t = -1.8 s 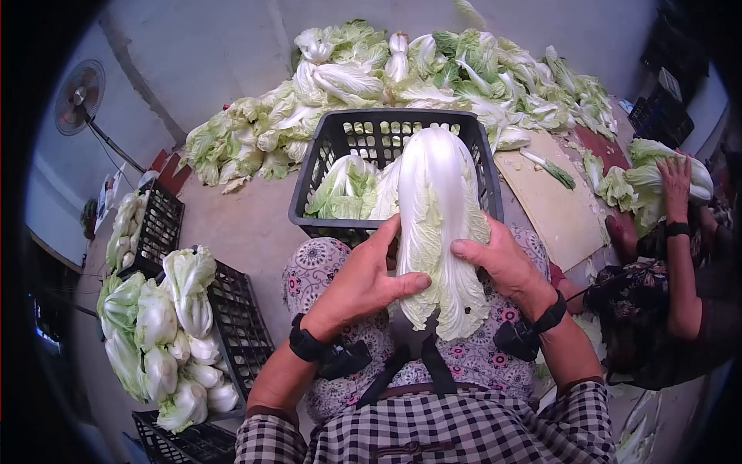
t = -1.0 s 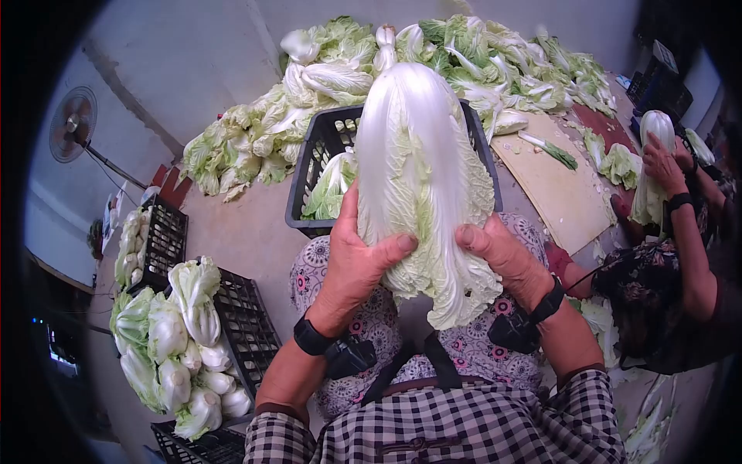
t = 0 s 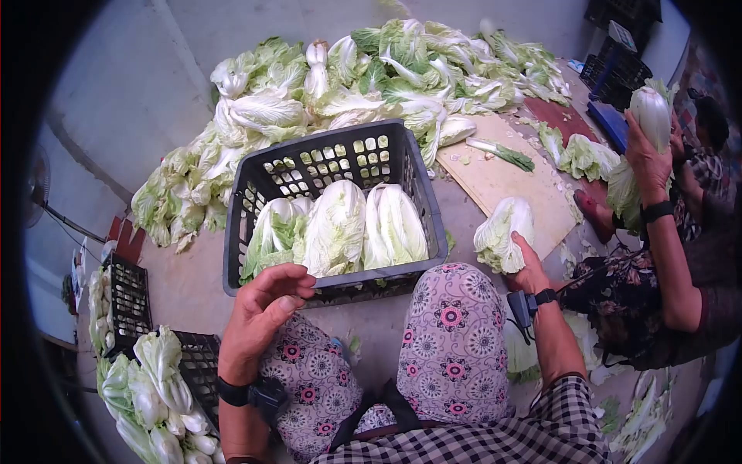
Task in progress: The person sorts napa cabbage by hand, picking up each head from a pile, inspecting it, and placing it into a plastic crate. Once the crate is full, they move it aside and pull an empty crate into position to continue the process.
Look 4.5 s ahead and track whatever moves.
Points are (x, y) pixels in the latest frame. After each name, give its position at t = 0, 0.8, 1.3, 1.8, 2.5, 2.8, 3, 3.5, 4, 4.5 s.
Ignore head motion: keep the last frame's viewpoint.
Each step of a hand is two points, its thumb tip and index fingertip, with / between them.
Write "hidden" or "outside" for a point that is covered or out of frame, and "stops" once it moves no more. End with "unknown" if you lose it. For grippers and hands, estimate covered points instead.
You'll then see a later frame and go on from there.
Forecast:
pale napa cabbage: (504, 234) (526, 220) stops
napa cabbage with dark green leaves: (276, 234) (276, 234) (278, 238) (291, 236) (272, 224) (226, 197) (211, 192) (339, 295) (316, 265) (317, 229)
left hand: (294, 302)/(302, 270) (249, 263)/(253, 252) (265, 231)/(251, 222) (283, 220)/(262, 216) (268, 222)/(247, 210) (209, 205)/(185, 179) (200, 227)/(156, 172) (284, 425)/(203, 260) (279, 317)/(264, 266) (319, 302)/(272, 236)
right hand: (513, 232)/(504, 230) (458, 185)/(455, 178) (411, 224)/(404, 214) (415, 218)/(408, 212) (418, 218)/(409, 211) (411, 222)/(410, 202) (409, 216)/(424, 141) (330, 348)/(322, 278) (301, 321)/(309, 239) (300, 331)/(320, 218)

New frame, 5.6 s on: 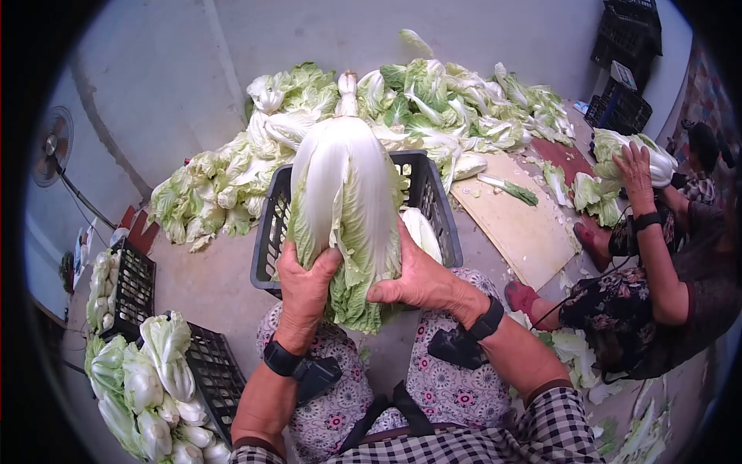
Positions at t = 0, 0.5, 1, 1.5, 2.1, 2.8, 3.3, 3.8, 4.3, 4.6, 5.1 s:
napa cabbage with dark green leaves: (347, 218) (408, 189) (503, 222) (521, 231) (506, 216) stops
large pale napa cabbage: (358, 236) (358, 236) (358, 236) (358, 236) (358, 236) (358, 236) (360, 243) (359, 240) (338, 184) (294, 133) (284, 269)
left hand: (339, 246)/(322, 221) (375, 262)/(348, 211) (364, 253)/(365, 237) (376, 258)/(378, 242) (361, 228)/(364, 217) (350, 214)/(335, 210) (374, 214)/(356, 210) (373, 208)/(360, 212) (342, 175)/(314, 151) (311, 149)/(273, 101) (295, 294)/(256, 72)
right hand: (366, 298)/(380, 205) (421, 227)/(430, 183) (517, 221)/(511, 214) (536, 222)/(535, 223) (471, 223)/(466, 213) (433, 246)/(428, 230) (433, 243)/(427, 229) (433, 243)/(427, 228) (434, 242)/(431, 229) (428, 232)/(428, 203) (404, 324)/(399, 193)

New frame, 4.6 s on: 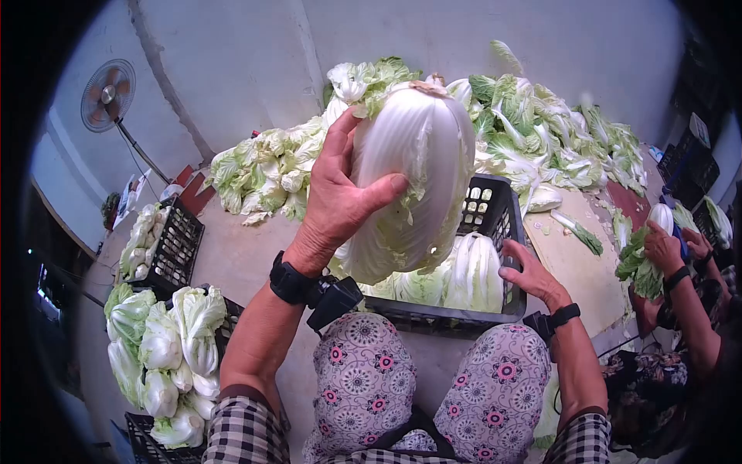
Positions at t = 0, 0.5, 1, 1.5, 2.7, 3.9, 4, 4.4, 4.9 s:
large pale napa cabbage: (408, 183) outside (442, 438) (398, 332) (458, 390) (575, 294) (570, 301) (592, 272) (709, 263)
left hand: (408, 180)/(365, 106) outside/(375, 93) (426, 405)/(424, 309) (412, 357)/(386, 264) (395, 329)/(387, 266) (399, 284)/(410, 276) (404, 284)/(415, 275) (415, 281)/(421, 274) (411, 287)/(420, 281)
right hand: (500, 275)/(505, 241) (483, 433)/(512, 279) (517, 387)/(499, 280) (456, 341)/(467, 272) (450, 357)/(452, 271) (589, 293)/(577, 286) (581, 300)/(570, 295) (607, 278)/(598, 277) (579, 268)/(574, 266)

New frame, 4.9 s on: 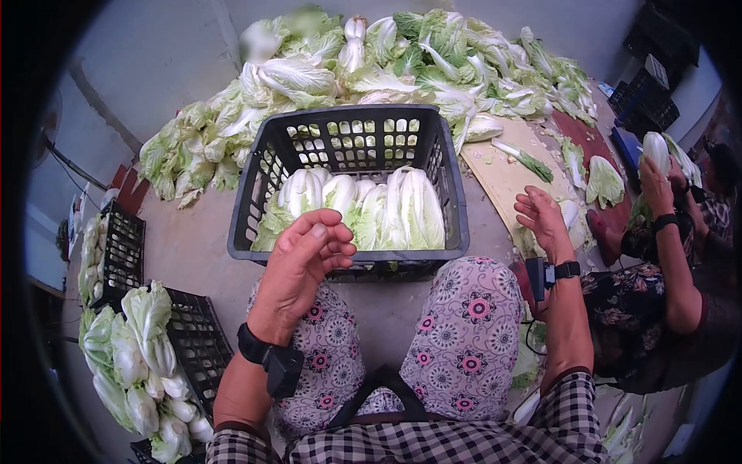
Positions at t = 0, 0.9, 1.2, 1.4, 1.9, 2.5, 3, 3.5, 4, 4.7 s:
slender loose-leaved napa cabbage: (414, 210) (414, 210) (414, 210) (414, 210) (409, 206) (414, 136) (380, 337) (425, 253) (380, 231) (384, 241)
left hand: (322, 225)/(335, 218) (229, 227)/(227, 210) (262, 248)/(256, 224) (263, 251)/(257, 226) (263, 248)/(258, 225) (234, 238)/(232, 210) (369, 409)/(379, 258) (415, 329)/(414, 218) (373, 251)/(344, 179) (365, 265)/(351, 187)
right hand: (529, 190)/(524, 188) (408, 154)/(419, 147) (403, 162)/(418, 150) (399, 162)/(414, 158) (385, 172)/(395, 166) (430, 93)/(448, 61) (453, 348)/(416, 52) (443, 241)/(416, 168) (399, 201)/(383, 164) (378, 241)/(379, 169)

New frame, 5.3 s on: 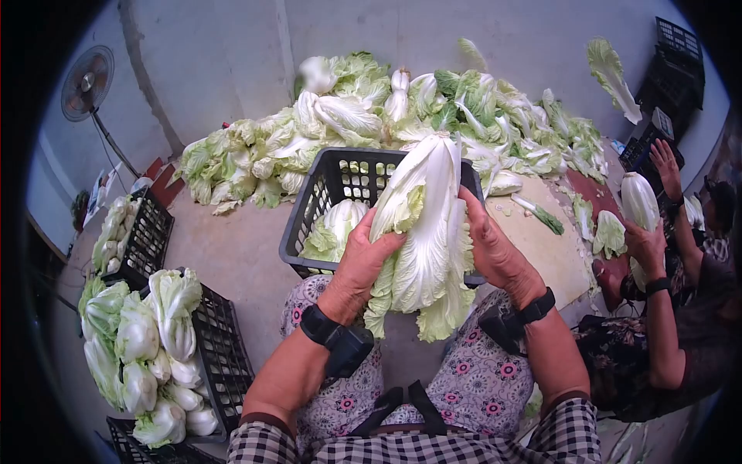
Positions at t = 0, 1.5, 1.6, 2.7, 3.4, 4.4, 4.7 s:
slender loose-leaved napa cabbage: (423, 235) (472, 166) (496, 164) (558, 235) stops
left hand: (407, 229)/(403, 204) (404, 218)/(404, 211) (405, 219)/(406, 212) (308, 192)/(313, 187) (307, 232)/(305, 224) (311, 238)/(310, 229) (313, 239)/(312, 230)
right hand: (472, 220)/(454, 186) (526, 195)/(518, 169) (549, 192)/(541, 169) (535, 212)/(527, 212) (435, 182)/(436, 183) (400, 226)/(412, 221) (402, 227)/(412, 209)

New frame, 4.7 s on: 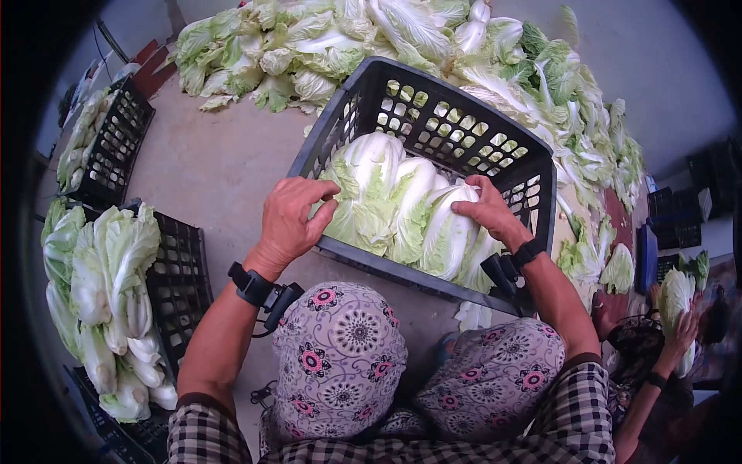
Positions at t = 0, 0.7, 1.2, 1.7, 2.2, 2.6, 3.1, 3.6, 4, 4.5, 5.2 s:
napa cabbage with ruffled light green leaves: (449, 232) (625, 242) outside (529, 360) (524, 317) (517, 309) (528, 308) (525, 307) stops
left hand: (331, 204)/(334, 190) (308, 170)/(313, 150) outside/(623, 431) (539, 414)/(550, 323) (521, 346)/(522, 264) (536, 355)/(523, 261) (533, 350)/(494, 225) (505, 342)/(503, 229) (508, 328)/(507, 226) (508, 335)/(514, 228) (511, 344)/(518, 233)
right hand: (453, 206)/(468, 180) (655, 264)/(691, 191) unknown

